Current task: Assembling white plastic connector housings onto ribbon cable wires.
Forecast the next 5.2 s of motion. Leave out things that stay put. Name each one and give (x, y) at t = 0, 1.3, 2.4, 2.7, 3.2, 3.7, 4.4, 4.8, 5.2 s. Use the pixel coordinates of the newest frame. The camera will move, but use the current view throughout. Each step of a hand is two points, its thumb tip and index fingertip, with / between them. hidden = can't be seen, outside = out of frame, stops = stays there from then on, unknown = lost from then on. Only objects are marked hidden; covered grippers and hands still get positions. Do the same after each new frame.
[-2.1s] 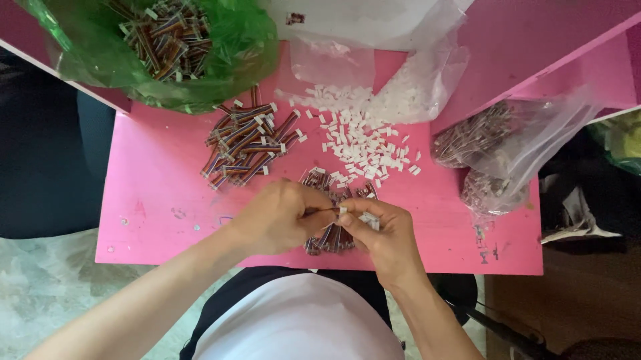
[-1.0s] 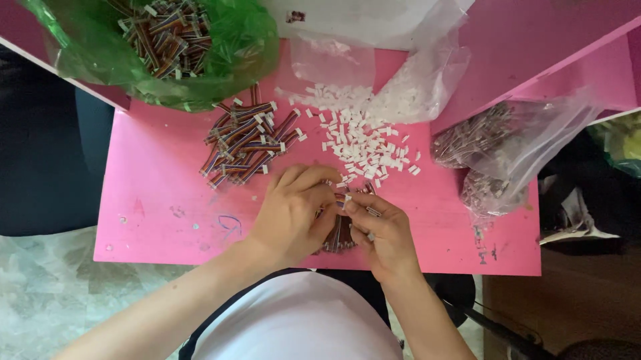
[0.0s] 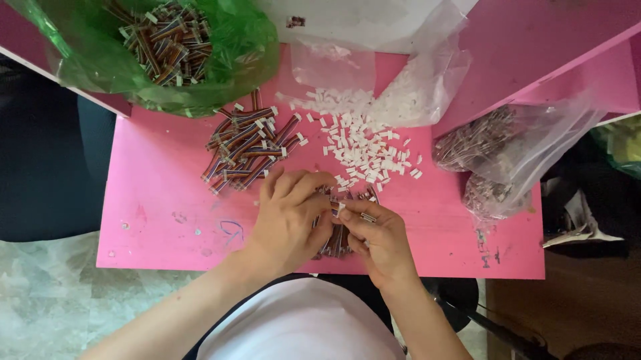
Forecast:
multicolored ribbon cable: (333, 207) (335, 202) (279, 162) hidden hidden hidden hidden hidden hidden
white connector housing: (342, 208) (345, 203) (294, 163) hidden hidden hidden hidden hidden hidden
multicolored ribbon cable: hidden hidden hidden hidden hidden (346, 233) (347, 262) (349, 279) (334, 264)
handful of white connector housings: (369, 217) (372, 211) (388, 222) (392, 225) hidden hidden (390, 249) (382, 244) (373, 239)
left hand: (328, 217)/(330, 207) (330, 212)/(328, 206) (288, 166)/(289, 165) (307, 227)/(302, 207) (342, 223)/(328, 221) (354, 222)/(347, 231) (361, 245)/(370, 251) (365, 254)/(370, 264) (350, 244)/(363, 245)
right hand: (345, 214)/(341, 206) (350, 209)/(346, 200) (368, 193)/(363, 199) (390, 188)/(371, 196) (369, 226)/(371, 228) (361, 229)/(357, 239) (372, 221)/(353, 228) (365, 229)/(354, 234) (382, 215)/(349, 211)

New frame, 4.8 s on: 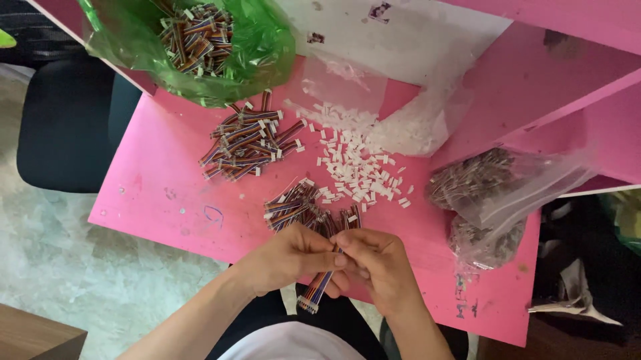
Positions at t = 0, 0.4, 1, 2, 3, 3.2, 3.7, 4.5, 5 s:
multicolored ribbon cable: (319, 283) (306, 265) (311, 254) (291, 256) (314, 248) (317, 247) (317, 234) (313, 239) (278, 161)
white connector housing: hidden hidden (348, 253) (336, 252) (335, 251) (337, 252) (335, 237) (324, 241) (299, 155)
handful of white connector housings: (362, 258) (354, 251) (365, 271) (369, 276) (368, 256) (367, 255) (363, 251) (358, 252) hidden
left hand: (339, 261)/(343, 273) (326, 248)/(339, 252) (327, 257)/(333, 268) (314, 252)/(313, 266) (318, 254)/(309, 261) (319, 254)/(312, 254) (317, 242)/(315, 250) (306, 242)/(298, 244) (287, 171)/(289, 160)
right hand: (346, 239)/(335, 242) (366, 229)/(337, 219) (350, 252)/(337, 241) (350, 253)/(340, 243) (347, 254)/(340, 244) (347, 255)/(340, 247) (336, 244)/(335, 235) (327, 251)/(327, 241) (367, 223)/(365, 216)

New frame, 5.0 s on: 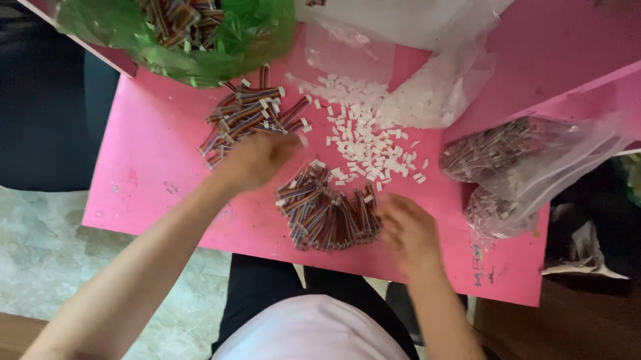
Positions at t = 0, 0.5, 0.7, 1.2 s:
left hand: (292, 158)/(292, 146) (357, 236)/(337, 233) (349, 230)/(337, 229) (346, 228)/(334, 229)
right hand: (380, 207)/(376, 200) (375, 225)/(372, 225) (354, 235)/(357, 231) (373, 223)/(371, 228)

